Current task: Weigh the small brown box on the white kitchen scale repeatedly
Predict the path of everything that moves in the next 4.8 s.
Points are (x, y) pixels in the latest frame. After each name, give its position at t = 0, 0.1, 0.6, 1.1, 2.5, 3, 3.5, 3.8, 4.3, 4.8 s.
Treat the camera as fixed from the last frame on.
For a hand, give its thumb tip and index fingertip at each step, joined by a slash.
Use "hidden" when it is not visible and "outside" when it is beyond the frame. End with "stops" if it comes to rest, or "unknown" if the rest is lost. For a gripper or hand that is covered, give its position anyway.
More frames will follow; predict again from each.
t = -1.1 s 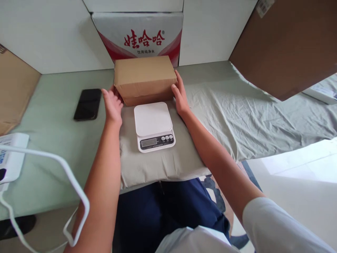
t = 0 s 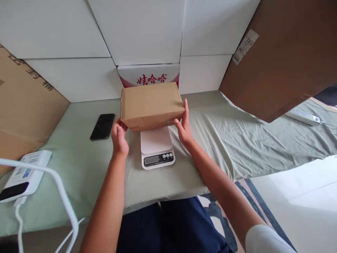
small brown cardboard box: (152, 105) (154, 112) (153, 126) (152, 124) (151, 127) (149, 100) (152, 108) stops
left hand: (117, 128)/(125, 118) (116, 139)/(123, 126) (113, 152)/(125, 137) (116, 151)/(124, 134) (107, 151)/(117, 134) (112, 122)/(124, 114) (125, 116)/(134, 115) (104, 118)/(120, 111) (108, 118)/(123, 111) (120, 117)/(131, 114)
right hand: (175, 122)/(185, 101) (178, 131)/(188, 108) (178, 139)/(185, 118) (176, 136)/(183, 115) (182, 137)/(185, 116) (177, 116)/(180, 97) (170, 113)/(176, 99) (177, 112)/(184, 102) (176, 112)/(179, 102) (172, 113)/(173, 102)

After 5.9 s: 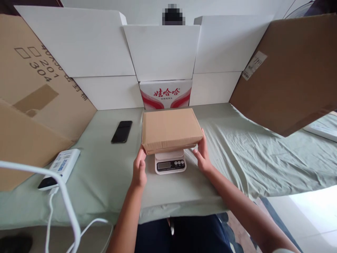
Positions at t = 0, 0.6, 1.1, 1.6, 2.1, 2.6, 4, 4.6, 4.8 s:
small brown cardboard box: (172, 130) (169, 134) (169, 134) (169, 134) (169, 134) (169, 125) (166, 117) (167, 115) (167, 130)
left hand: (140, 157)/(144, 140) (139, 161)/(143, 143) (136, 160)/(139, 143) (129, 159)/(135, 142) (137, 158)/(139, 143) (134, 150)/(139, 133) (136, 123)/(144, 119) (139, 137)/(143, 125) (136, 159)/(140, 142)
right hand: (193, 148)/(200, 129) (192, 151)/(198, 132) (193, 150)/(200, 131) (198, 147)/(202, 130) (193, 148)/(199, 130) (195, 139)/(199, 119) (187, 121)/(189, 111) (188, 129)/(194, 112) (190, 148)/(197, 128)

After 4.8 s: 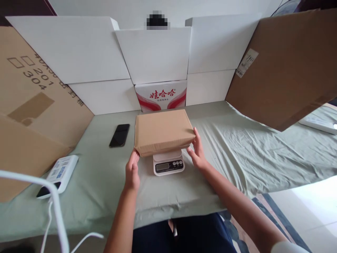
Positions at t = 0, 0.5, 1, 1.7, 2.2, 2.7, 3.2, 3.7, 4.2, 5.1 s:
small brown cardboard box: (164, 131) (164, 136) (164, 136) (163, 137) (164, 128) (160, 118) (163, 119) (163, 118) (162, 119) (168, 134)
left hand: (133, 162)/(138, 145) (133, 167)/(137, 149) (126, 167)/(127, 147) (133, 165)/(136, 148) (131, 154)/(137, 141) (141, 128)/(143, 125) (139, 127)/(142, 123) (139, 127)/(143, 124) (139, 128)/(143, 126) (141, 167)/(141, 149)
right hand: (187, 148)/(194, 128) (187, 151)/(192, 132) (206, 138)/(212, 123) (192, 145)/(191, 129) (191, 136)/(191, 120) (175, 123)/(179, 111) (178, 123)/(183, 111) (178, 123)/(182, 112) (177, 123)/(180, 112) (191, 150)/(194, 132)

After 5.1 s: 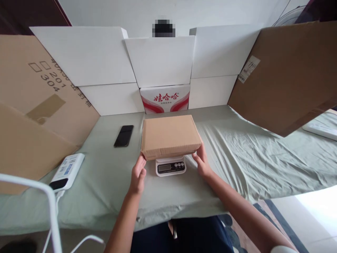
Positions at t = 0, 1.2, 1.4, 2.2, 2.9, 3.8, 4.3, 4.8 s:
small brown cardboard box: (171, 136) (169, 137) (167, 126) (166, 121) (166, 121) (169, 136) stops
left hand: (144, 167)/(144, 150) (142, 166)/(143, 150) (140, 152)/(141, 137) (141, 131)/(141, 125) (140, 131)/(145, 126) (138, 173)/(142, 155) (136, 169)/(141, 153) (136, 168)/(140, 152)
right hand: (192, 152)/(195, 135) (192, 152)/(197, 134) (192, 140)/(195, 122) (189, 122)/(193, 114) (186, 124)/(189, 114) (190, 151)/(197, 133) (189, 150)/(193, 132) (189, 151)/(193, 132)

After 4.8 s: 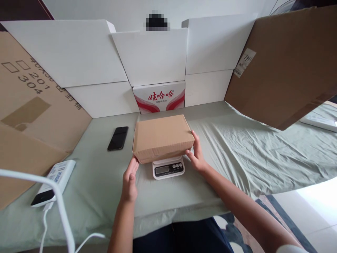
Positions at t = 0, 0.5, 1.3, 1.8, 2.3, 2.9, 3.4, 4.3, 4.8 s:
small brown cardboard box: (163, 138) (163, 137) (161, 119) (160, 120) (160, 120) (160, 121) (157, 117) (163, 138) (163, 138)
left hand: (130, 173)/(135, 154) (131, 174)/(135, 155) (140, 132)/(142, 131) (131, 132)/(135, 132) (132, 131)/(135, 134) (142, 132)/(143, 131) (141, 137)/(141, 132) (142, 164)/(140, 150) (141, 163)/(136, 148)
right hand: (186, 151)/(190, 131) (187, 151)/(191, 131) (177, 124)/(180, 113) (178, 124)/(182, 113) (178, 124)/(181, 112) (177, 123)/(179, 112) (176, 133)/(182, 113) (187, 148)/(190, 130) (190, 147)/(193, 129)

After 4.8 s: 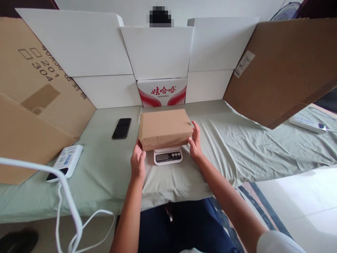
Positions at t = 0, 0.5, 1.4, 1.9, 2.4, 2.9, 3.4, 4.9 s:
small brown cardboard box: (165, 129) (165, 129) (163, 112) (163, 113) (164, 113) (167, 115) (169, 130) (167, 129)
left hand: (144, 150)/(140, 137) (146, 151)/(144, 139) (149, 123)/(150, 118) (139, 121)/(137, 116) (145, 121)/(148, 119) (142, 135)/(144, 125) (142, 157)/(145, 142) (134, 156)/(132, 139)
right hand: (188, 138)/(192, 122) (188, 139)/(190, 124) (177, 115)/(180, 107) (183, 114)/(187, 105) (177, 116)/(182, 107) (181, 128)/(191, 113) (187, 142)/(194, 127) (198, 136)/(203, 123)

